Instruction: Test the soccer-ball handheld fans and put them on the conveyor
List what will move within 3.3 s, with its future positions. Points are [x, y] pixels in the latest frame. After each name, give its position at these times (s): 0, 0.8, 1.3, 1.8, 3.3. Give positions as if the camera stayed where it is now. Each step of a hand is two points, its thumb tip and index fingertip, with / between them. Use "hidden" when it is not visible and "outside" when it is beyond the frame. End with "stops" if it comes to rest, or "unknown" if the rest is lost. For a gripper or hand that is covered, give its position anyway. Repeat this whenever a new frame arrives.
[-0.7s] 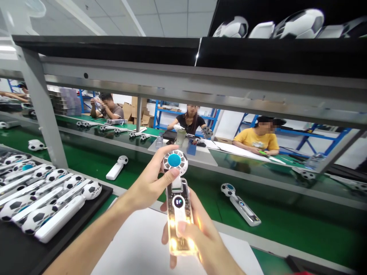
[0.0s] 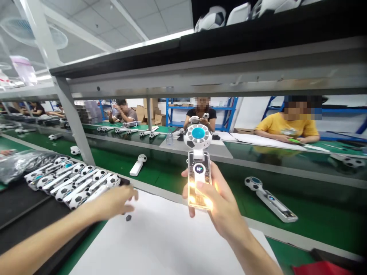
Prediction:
soccer-ball handheld fan: [198, 168] [207, 171] [231, 182] [262, 196] [178, 207]
left hand: [132, 205]/[137, 201] [126, 221]/[128, 227] [121, 218]/[131, 217] [181, 171]/[181, 169] [195, 208]/[197, 169]
right hand: [193, 179]/[194, 159] [198, 177]/[205, 156] unknown

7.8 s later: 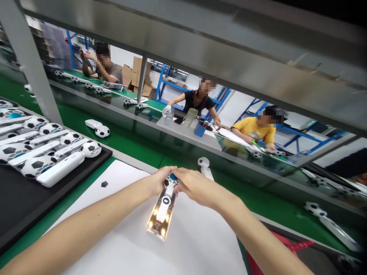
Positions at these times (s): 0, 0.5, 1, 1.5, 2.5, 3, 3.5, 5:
soccer-ball handheld fan: [165, 205] [172, 234] [171, 230] [169, 231] [170, 222] [172, 236] [178, 238] [169, 218]
small black pentagon piece: hidden hidden hidden hidden [181, 199] [194, 212] [199, 223] hidden
left hand: [179, 167]/[178, 174] [188, 186]/[186, 196] [190, 224]/[193, 196] [187, 221]/[190, 191] [181, 195]/[185, 189] [189, 211]/[192, 208] [189, 218]/[196, 220] [185, 182]/[182, 187]
right hand: [179, 185]/[173, 180] [186, 214]/[182, 193] [189, 212]/[181, 193] [190, 210]/[178, 194] [183, 200]/[182, 201] [199, 217]/[197, 222] [201, 223]/[202, 226] [180, 200]/[181, 188]

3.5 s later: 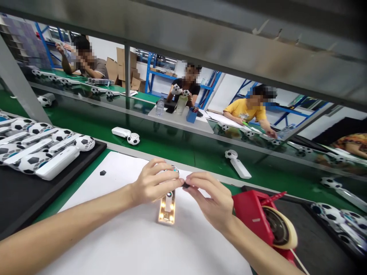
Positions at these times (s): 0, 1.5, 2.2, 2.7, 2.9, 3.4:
soccer-ball handheld fan: [169, 199] [164, 191] [164, 195] [163, 202] [163, 203] [167, 194]
left hand: [178, 183]/[183, 183] [177, 160]/[174, 165] [176, 163]/[173, 168] [177, 167]/[171, 173] [180, 167]/[172, 173] [178, 156]/[176, 163]
right hand: [189, 186]/[187, 185] [172, 174]/[173, 165] [171, 178]/[173, 166] [172, 185]/[175, 173] [173, 185]/[176, 174] [174, 184]/[169, 187]

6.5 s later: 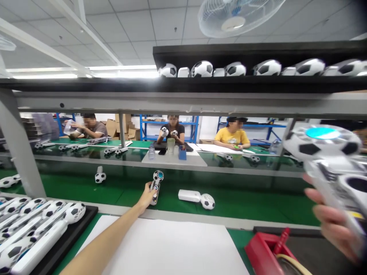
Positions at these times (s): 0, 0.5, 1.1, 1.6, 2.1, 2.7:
soccer-ball handheld fan: [155, 187] [174, 185] stops
soccer-ball handheld fan: hidden [246, 175] [250, 168] [196, 175] [187, 174] [183, 181]
soccer-ball handheld fan: [197, 199] [197, 199] [201, 183] [148, 177] [147, 173] [152, 180]
left hand: [157, 187]/[156, 184] [177, 198]/[176, 186] [201, 184]/[202, 186] [144, 181]/[153, 180] [153, 179]/[147, 165] [156, 194]/[153, 165]

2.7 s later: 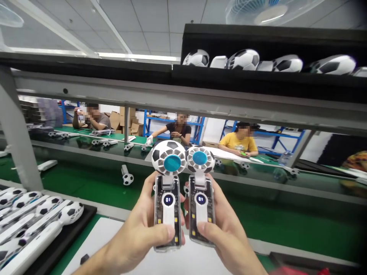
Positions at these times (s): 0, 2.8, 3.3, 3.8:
soccer-ball handheld fan: [201, 197] hidden [181, 269] outside
soccer-ball handheld fan: [168, 196] [19, 233] [138, 182] [184, 228]
left hand: [178, 223]/[167, 175] [59, 165]/[58, 169] [149, 181]/[141, 183] [189, 241]/[188, 218]

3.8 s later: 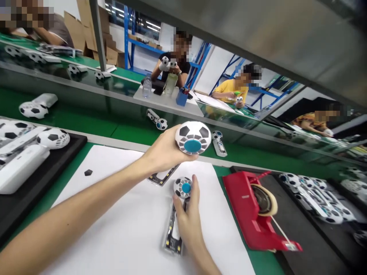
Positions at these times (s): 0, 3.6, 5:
soccer-ball handheld fan: [178, 215] hidden [186, 125]
soccer-ball handheld fan: [179, 153] [208, 129] [208, 129]
soccer-ball handheld fan: [157, 119] [198, 122] hidden
soccer-ball handheld fan: [38, 105] [38, 105] [138, 120]
right hand: [177, 192]/[193, 175] [192, 126]/[197, 122] unknown

